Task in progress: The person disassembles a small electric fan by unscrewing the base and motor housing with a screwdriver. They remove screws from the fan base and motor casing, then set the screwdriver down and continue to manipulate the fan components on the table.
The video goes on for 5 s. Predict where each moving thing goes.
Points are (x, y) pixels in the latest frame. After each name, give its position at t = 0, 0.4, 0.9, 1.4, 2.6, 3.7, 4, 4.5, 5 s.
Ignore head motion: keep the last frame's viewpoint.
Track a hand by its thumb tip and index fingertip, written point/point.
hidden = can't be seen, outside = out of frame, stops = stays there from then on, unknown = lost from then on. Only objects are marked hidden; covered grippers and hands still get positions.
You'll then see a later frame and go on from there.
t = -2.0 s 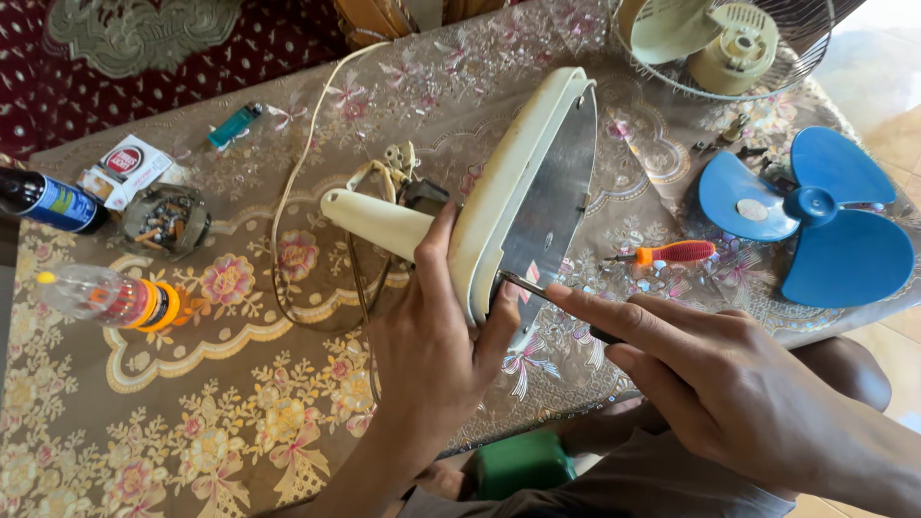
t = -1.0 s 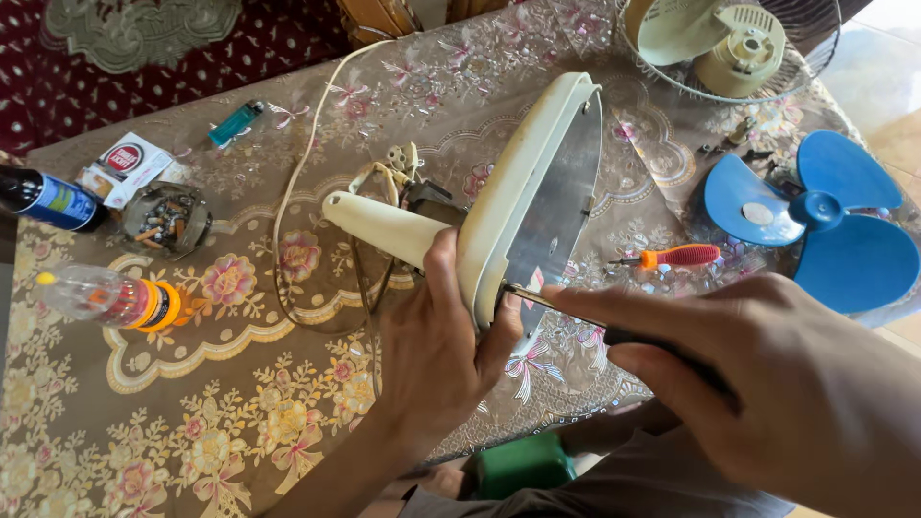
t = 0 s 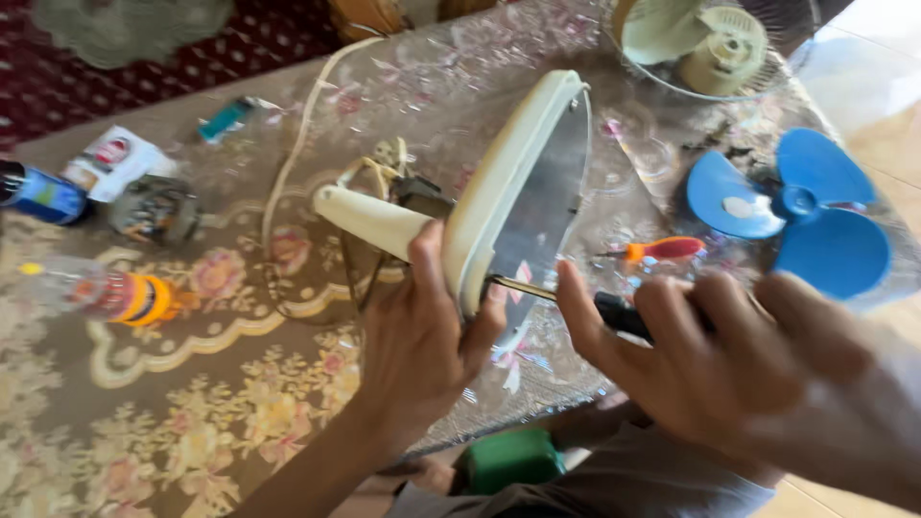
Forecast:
cream fan base with stand arm: (511, 206) (512, 204) (507, 200) (509, 201) (495, 215) (495, 225) (492, 224) stops
black-handled screwdriver: (613, 312) (619, 315) (615, 301) (614, 310) (593, 323) (591, 325) (594, 325) (585, 336) (589, 333)
left hand: (502, 284)/(448, 213) (505, 276)/(449, 212) (501, 281)/(442, 215) (501, 281)/(443, 216) (484, 293)/(429, 228) (486, 302)/(425, 235) (482, 306)/(421, 237) stops
right hand: (608, 368)/(554, 325) (636, 359)/(590, 318) (648, 326)/(577, 281) (621, 339)/(581, 289) (632, 352)/(584, 269) (617, 382)/(581, 312) (632, 340)/(557, 303) (604, 350)/(572, 305) (620, 375)/(597, 339)

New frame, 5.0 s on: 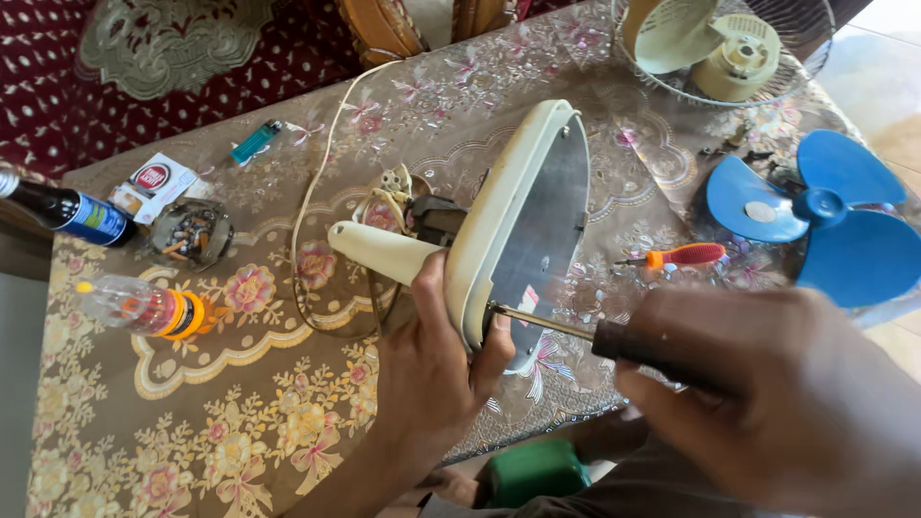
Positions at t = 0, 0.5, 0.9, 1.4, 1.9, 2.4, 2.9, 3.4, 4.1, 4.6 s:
cream fan base with stand arm: (509, 235) (505, 231) (506, 235) (501, 230) (511, 228) (538, 228) (558, 232) (564, 233) (556, 235) (548, 230)
black-handled screwdriver: (616, 341) (615, 327) (624, 348) (611, 330) (642, 341) (685, 343) (649, 361) (657, 374) (648, 379) (617, 385)
left hand: (503, 319)/(442, 250) (504, 309)/(442, 242) (503, 316)/(445, 245) (497, 313)/(436, 244) (521, 310)/(467, 243) (529, 306)/(488, 231) (543, 319)/(521, 236) (543, 324)/(521, 238) (541, 317)/(515, 238) (565, 285)/(504, 245)
right hand: (649, 383)/(624, 346) (639, 355)/(618, 311) (670, 370)/(608, 281) (636, 361)/(612, 308) (674, 344)/(609, 307) (646, 364)/(619, 288) (651, 388)/(612, 333) (672, 418)/(611, 332) (711, 386)/(623, 320) (648, 392)/(591, 357)

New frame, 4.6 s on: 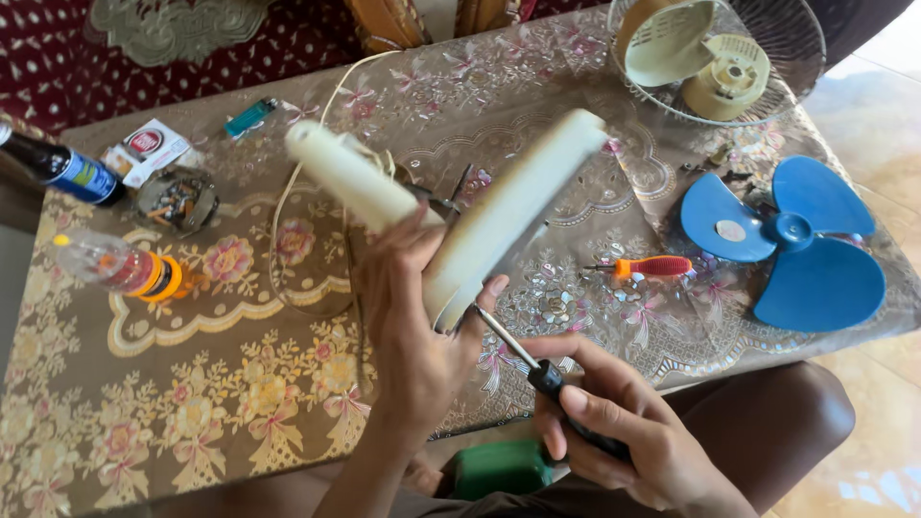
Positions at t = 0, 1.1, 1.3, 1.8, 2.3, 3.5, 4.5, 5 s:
cream fan base with stand arm: (489, 226) (506, 228) (503, 229) (516, 217) (511, 220) (503, 213) (505, 199) (509, 197)
black-handled screwdriver: (550, 383) (591, 375) (581, 370) (581, 373) (579, 372) (599, 365) (577, 327) (587, 338)
left hand: (504, 280)/(443, 235) (507, 279)/(469, 217) (511, 272)/(467, 215) (520, 267)/(486, 205) (520, 269)/(477, 205) (518, 261)/(465, 205) (523, 240)/(468, 188) (523, 247)/(469, 191)
right hand: (575, 391)/(531, 355) (568, 378)/(552, 313) (598, 391)/(583, 319) (586, 379)/(575, 319) (584, 381)/(548, 336) (584, 383)/(567, 336) (598, 363)/(586, 318) (594, 363)/(584, 327)

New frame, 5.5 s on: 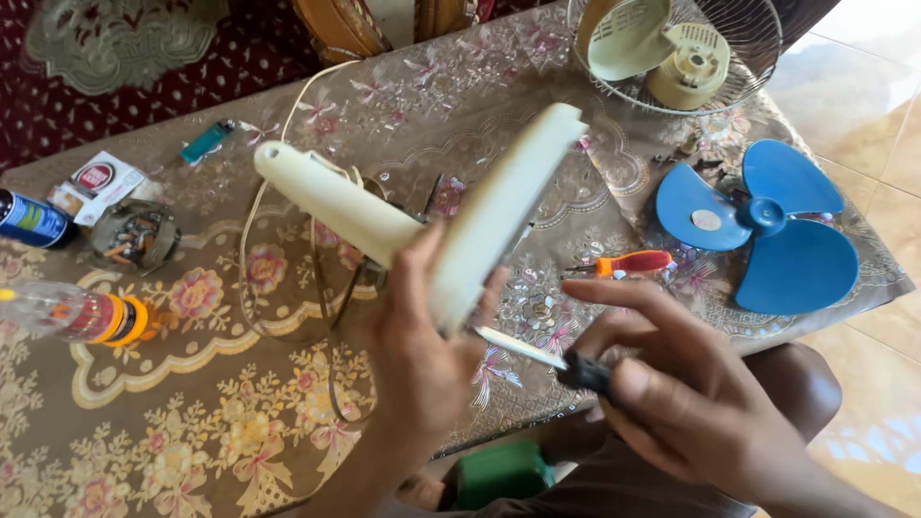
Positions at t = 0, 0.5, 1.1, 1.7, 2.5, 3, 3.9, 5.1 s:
cream fan base with stand arm: (482, 223) (479, 226) (479, 225) (473, 227) (492, 235) (478, 237) (479, 229) (457, 217)
black-handled screwdriver: (578, 373) (613, 368) (562, 374) (557, 377) (591, 381) (574, 377) (580, 373) (536, 361)
left hand: (506, 270)/(443, 219) (504, 273)/(437, 224) (501, 274)/(436, 224) (499, 278)/(430, 229) (499, 288)/(448, 233) (501, 280)/(435, 230) (500, 283)/(438, 231) (473, 268)/(404, 227)
right hand: (621, 364)/(565, 294) (620, 391)/(600, 322) (574, 395)/(536, 337) (570, 401)/(535, 343) (578, 380)/(536, 329) (573, 395)/(524, 359) (605, 374)/(571, 338) (539, 385)/(538, 293)

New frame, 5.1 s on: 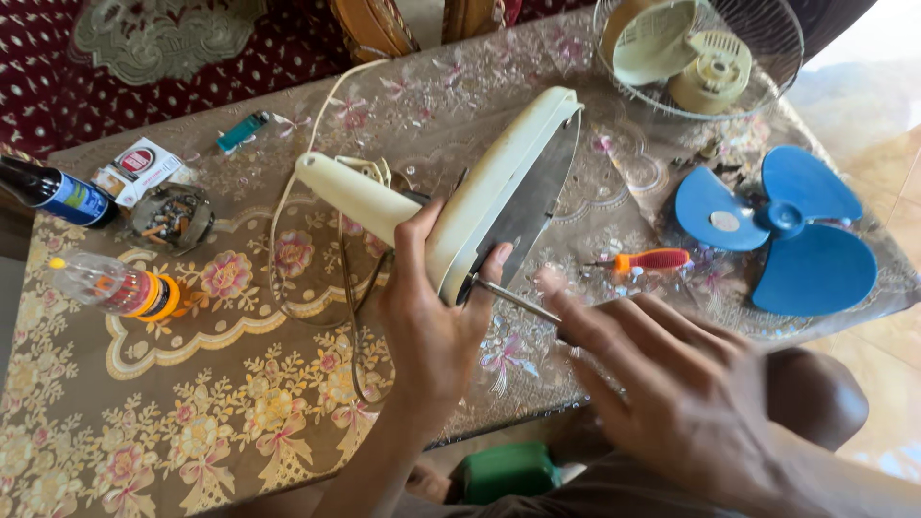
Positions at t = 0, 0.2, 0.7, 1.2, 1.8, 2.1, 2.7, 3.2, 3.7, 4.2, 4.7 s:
cream fan base with stand arm: (492, 199) (506, 209) (507, 205) (503, 206) (495, 201) (498, 202) (511, 193) (508, 176) (508, 171) (500, 170) (495, 165)
black-handled screwdriver: (567, 331) (599, 367) (609, 332) (595, 341) (597, 328) (604, 318) (641, 294) (649, 246) (642, 240) (631, 241) (613, 243)
left hand: (504, 248)/(441, 206) (521, 254)/(459, 207) (523, 249)/(465, 202) (521, 253)/(460, 207) (515, 251)/(452, 207) (519, 249)/(455, 204) (533, 239)/(474, 197) (537, 209)/(477, 178) (539, 201)/(478, 163) (533, 199)/(469, 164) (531, 198)/(467, 159)
right hand: (566, 357)/(573, 263) (585, 362)/(555, 306) (613, 339)/(568, 281) (621, 350)/(598, 338) (631, 326)/(614, 316) (601, 353)/(610, 288) (673, 279)/(655, 263) (674, 257)/(682, 237) (649, 283)/(658, 215) (662, 237)/(663, 241) (652, 245)/(626, 217)

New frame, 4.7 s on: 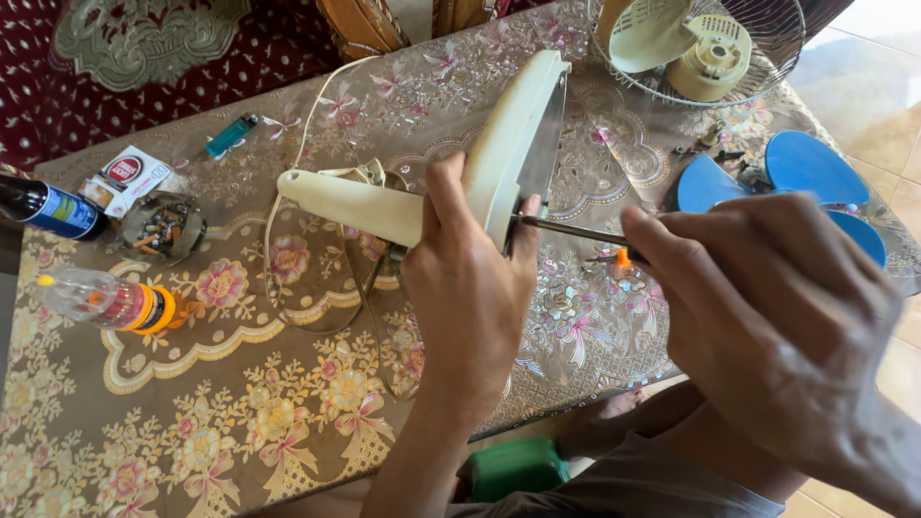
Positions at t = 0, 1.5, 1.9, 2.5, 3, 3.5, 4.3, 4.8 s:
cream fan base with stand arm: (497, 165) (504, 167) (505, 166) (501, 167) (468, 184) (475, 172) (462, 167) (452, 180)
black-handled screwdriver: (625, 245) (576, 285) (572, 296) (582, 294) (738, 132) (670, 165) (639, 142) (639, 142)
small red and orange screwdriver: (625, 259) (625, 259) (625, 259) (625, 259) (625, 259) (625, 259) (610, 226) (505, 264)
left hand: (535, 198)/(467, 161) (520, 231)/(470, 168) (517, 227)/(469, 164) (524, 230)/(468, 171) (483, 193)/(409, 162) (475, 189)/(407, 160) (442, 196)/(387, 118) (446, 235)/(400, 145)
right hand: (665, 246)/(638, 218) (522, 238)/(531, 217) (529, 252)/(526, 231) (520, 221)/(530, 211) (705, 136)/(720, 130) (651, 182)/(643, 163) (604, 293)/(602, 270) (521, 334)/(510, 303)

